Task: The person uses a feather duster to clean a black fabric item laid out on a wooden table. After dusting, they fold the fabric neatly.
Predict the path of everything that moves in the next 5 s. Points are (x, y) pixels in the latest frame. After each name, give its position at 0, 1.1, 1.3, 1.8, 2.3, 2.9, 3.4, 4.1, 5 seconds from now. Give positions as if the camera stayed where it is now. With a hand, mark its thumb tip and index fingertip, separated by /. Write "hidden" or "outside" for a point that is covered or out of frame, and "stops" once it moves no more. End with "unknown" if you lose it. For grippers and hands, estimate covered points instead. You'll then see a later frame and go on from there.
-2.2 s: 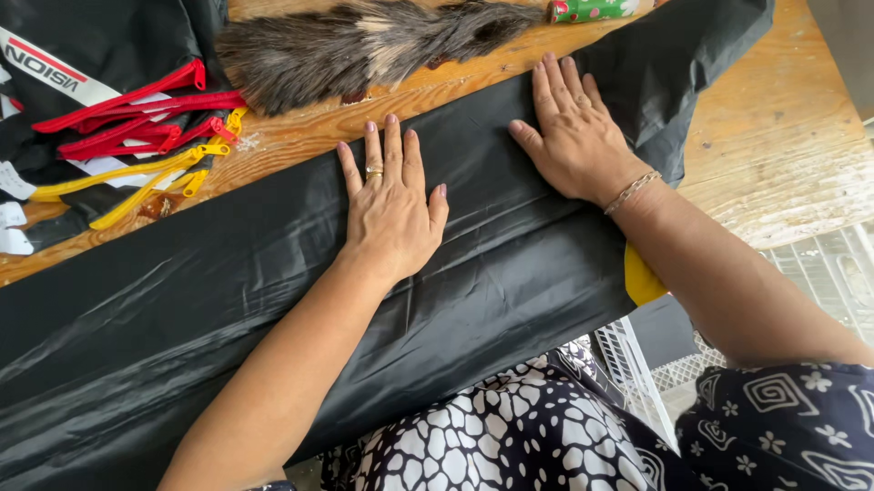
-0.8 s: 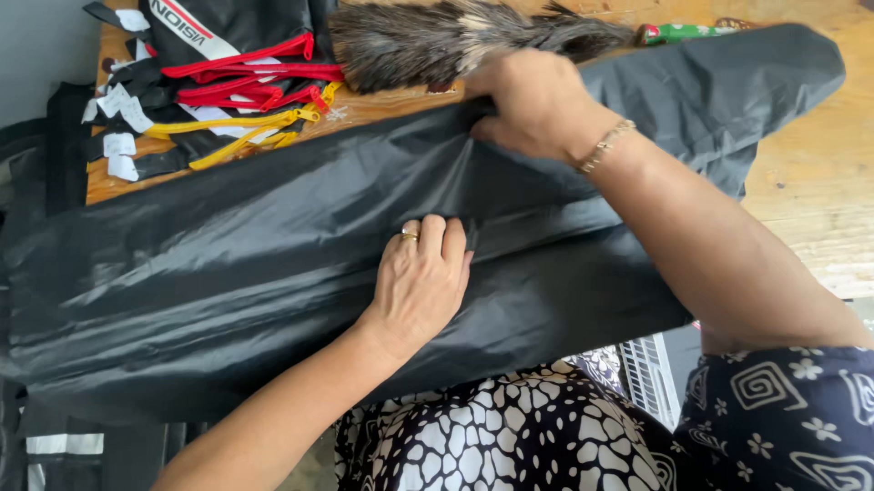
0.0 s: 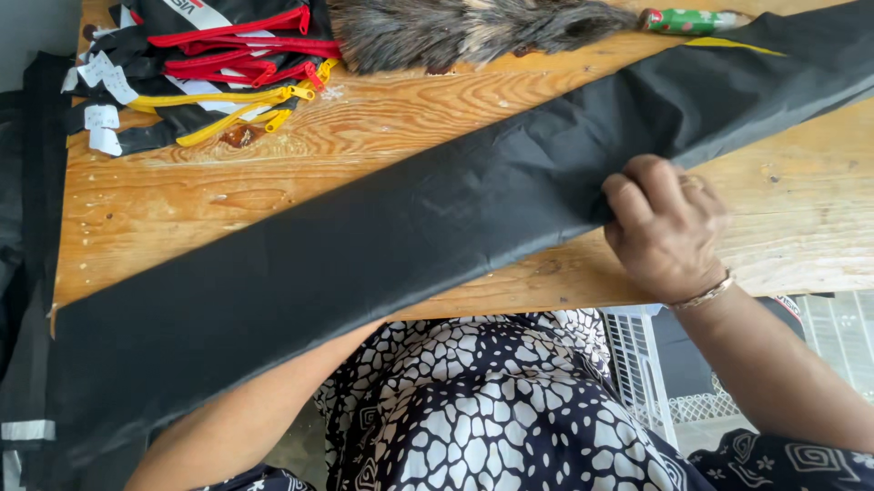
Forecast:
black fabric cover with yellow stripe: (444, 218) (452, 214) (457, 214) (466, 221) (458, 211) (507, 221) (570, 199) (581, 186) (605, 188)
left hand: (473, 241)/(468, 205) (449, 265)/(424, 200) (421, 276)/(374, 205) (445, 239)/(399, 169) (437, 232)/(397, 161) (415, 207)/(377, 152) (407, 150)/(386, 136) (471, 238)/(435, 149) (430, 206)/(442, 188)
right hand: (624, 208)/(611, 184) (591, 229)/(537, 171) (581, 225)/(548, 181) (464, 269)/(479, 178) (555, 175)/(587, 106) (513, 167)/(532, 150) (480, 280)/(458, 215) (477, 242)/(461, 219) (456, 103)/(479, 129)

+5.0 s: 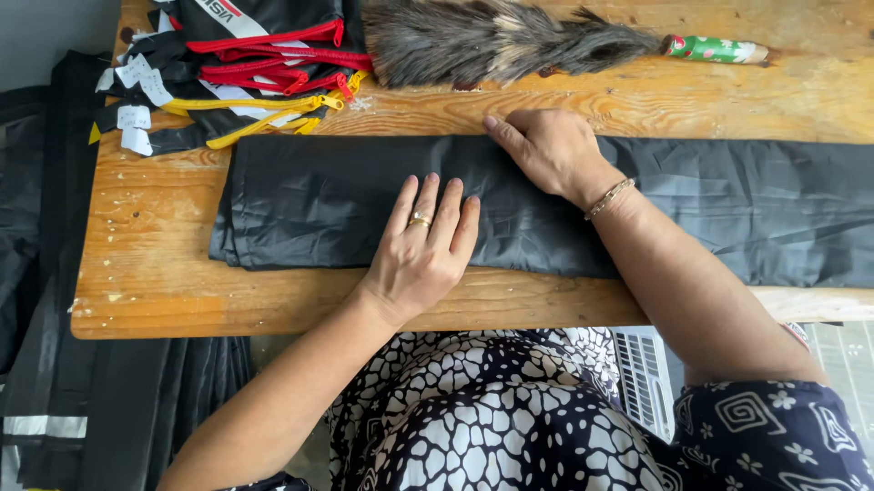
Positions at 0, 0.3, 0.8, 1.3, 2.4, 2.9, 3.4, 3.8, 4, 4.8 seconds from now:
black fabric cover with yellow stripe: (635, 209) (629, 212) (628, 213) (623, 213) (601, 210) (595, 207) (596, 206) (598, 207) (626, 215) (674, 226)
left hand: (462, 219)/(475, 201) (449, 213)/(454, 204) (420, 293)/(436, 207) (503, 216)/(449, 152) (474, 222)/(447, 159) (478, 217)/(453, 162) (459, 215)/(449, 162) (471, 219)/(457, 164) (488, 229)/(477, 175) (464, 221)/(460, 170)
right hand: (488, 119)/(506, 145) (481, 130)/(512, 156) (472, 153)/(509, 147) (492, 156)/(511, 146) (469, 248)/(492, 159) (612, 179)/(654, 128) (496, 226)/(511, 151) (510, 219)/(541, 145) (458, 250)/(471, 176) (541, 220)/(556, 154)

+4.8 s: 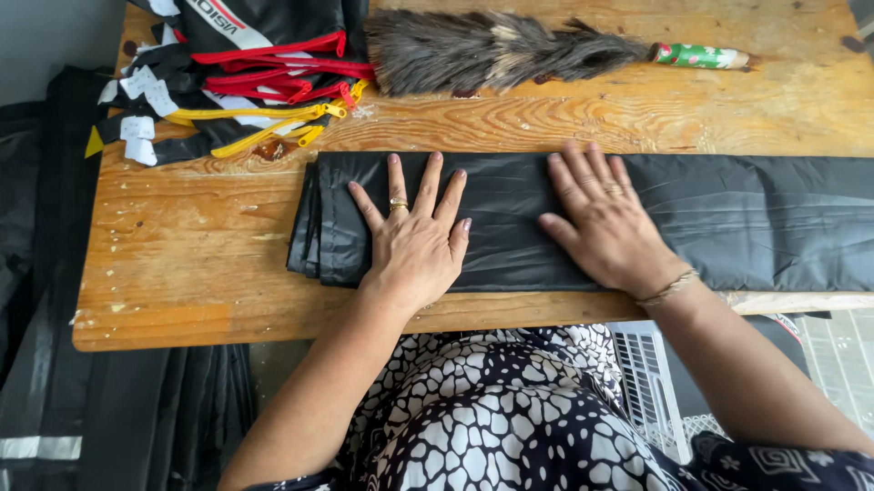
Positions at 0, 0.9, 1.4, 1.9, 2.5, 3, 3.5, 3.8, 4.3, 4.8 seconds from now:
black fabric cover with yellow stripe: (669, 222) (608, 225) (496, 246) (440, 245) (406, 252) (375, 255) (389, 242) (381, 238) (325, 236) (326, 238)
left hand: (466, 223)/(460, 174) (471, 235)/(434, 197) (470, 258)/(441, 200) (457, 251)/(451, 192) (454, 251)/(453, 192) (490, 254)/(475, 191) (490, 246)/(467, 183) (497, 239)/(475, 174) (426, 234)/(395, 171) (462, 227)/(450, 169)
right hand: (540, 221)/(552, 157) (588, 215)/(620, 160) (570, 237)/(590, 176) (499, 257)/(501, 193) (510, 234)/(509, 175) (515, 160)/(534, 143) (516, 147)/(551, 178) (499, 142)/(544, 149) (510, 202)/(542, 131) (481, 214)/(503, 142)

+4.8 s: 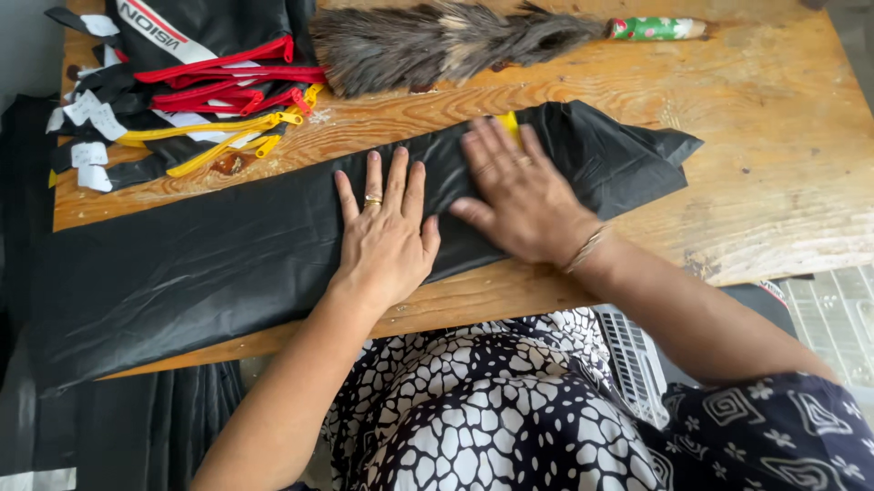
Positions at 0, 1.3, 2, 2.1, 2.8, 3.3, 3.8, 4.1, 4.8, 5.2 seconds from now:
black fabric cover with yellow stripe: (294, 248) (302, 245) (308, 247) (307, 247) (308, 246) (308, 246) (264, 266) (252, 271) stops
left hand: (433, 224)/(416, 166) (443, 227)/(431, 170) (440, 236)/(427, 178) (440, 236)/(427, 178) (444, 234)/(432, 176) (442, 232)/(430, 174) (489, 229)/(455, 163) (474, 229)/(440, 173) (471, 227)/(436, 171) (495, 204)/(487, 149)
right hand: (450, 209)/(465, 134) (461, 200)/(475, 129) (482, 194)/(507, 121) (521, 169)/(561, 105) (508, 185)/(529, 117) (452, 214)/(464, 139) (464, 217)/(471, 142) (471, 245)/(476, 171) (488, 219)/(487, 153) (494, 216)/(494, 149)

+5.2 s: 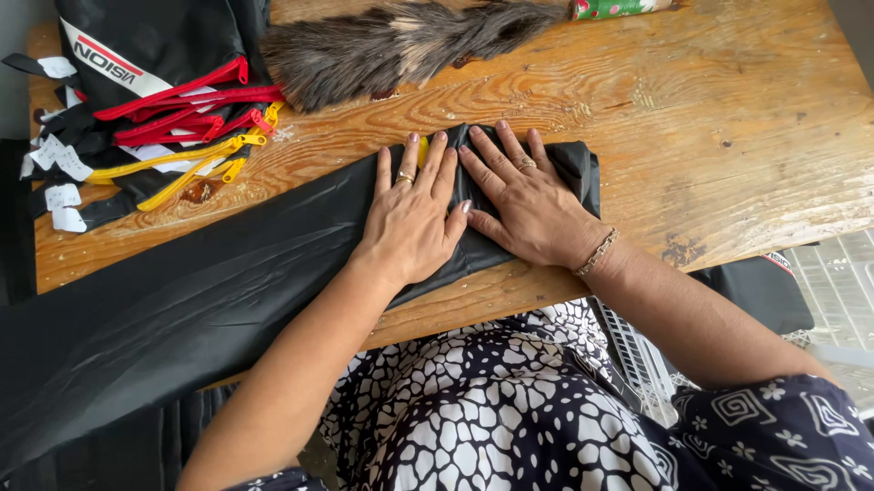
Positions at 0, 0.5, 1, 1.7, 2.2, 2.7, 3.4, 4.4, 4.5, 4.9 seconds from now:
black fabric cover with yellow stripe: (218, 300) (215, 304) (214, 304) (225, 294) (218, 299) (212, 303) (275, 280) (366, 240) stops
left hand: (466, 207)/(452, 150) (464, 209)/(469, 160) (465, 213)/(462, 166) (473, 217)/(482, 167) (436, 185)/(427, 123) (397, 178)/(393, 133) (367, 232)/(327, 188) (407, 303)/(394, 239) (413, 303)/(405, 244) (408, 302)/(393, 297)
right hand: (465, 218)/(459, 150) (472, 212)/(480, 143) (438, 251)/(445, 165) (508, 216)/(522, 146) (447, 242)/(454, 166) (409, 266)/(401, 177) (438, 283)/(413, 197) (437, 213)/(433, 161) (412, 201)/(401, 148) (399, 219)/(417, 167)

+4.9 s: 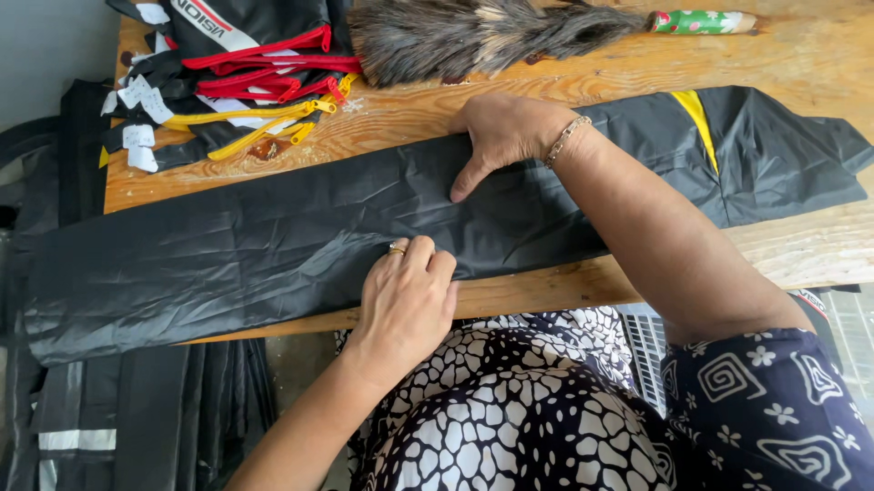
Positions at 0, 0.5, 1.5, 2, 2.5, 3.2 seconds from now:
black fabric cover with yellow stripe: (423, 215) (459, 188) (484, 222) (484, 221) (480, 221) (490, 219)
left hand: (454, 284)/(441, 277) (455, 240)/(472, 208) (452, 195)/(432, 162) (445, 190)/(419, 180) (435, 177)/(417, 177) (478, 196)/(476, 157)
right hand: (456, 202)/(480, 154) (527, 163)/(539, 196) (513, 237)/(525, 162) (573, 184)/(607, 130) (522, 167)/(539, 154) (542, 158)/(579, 103)

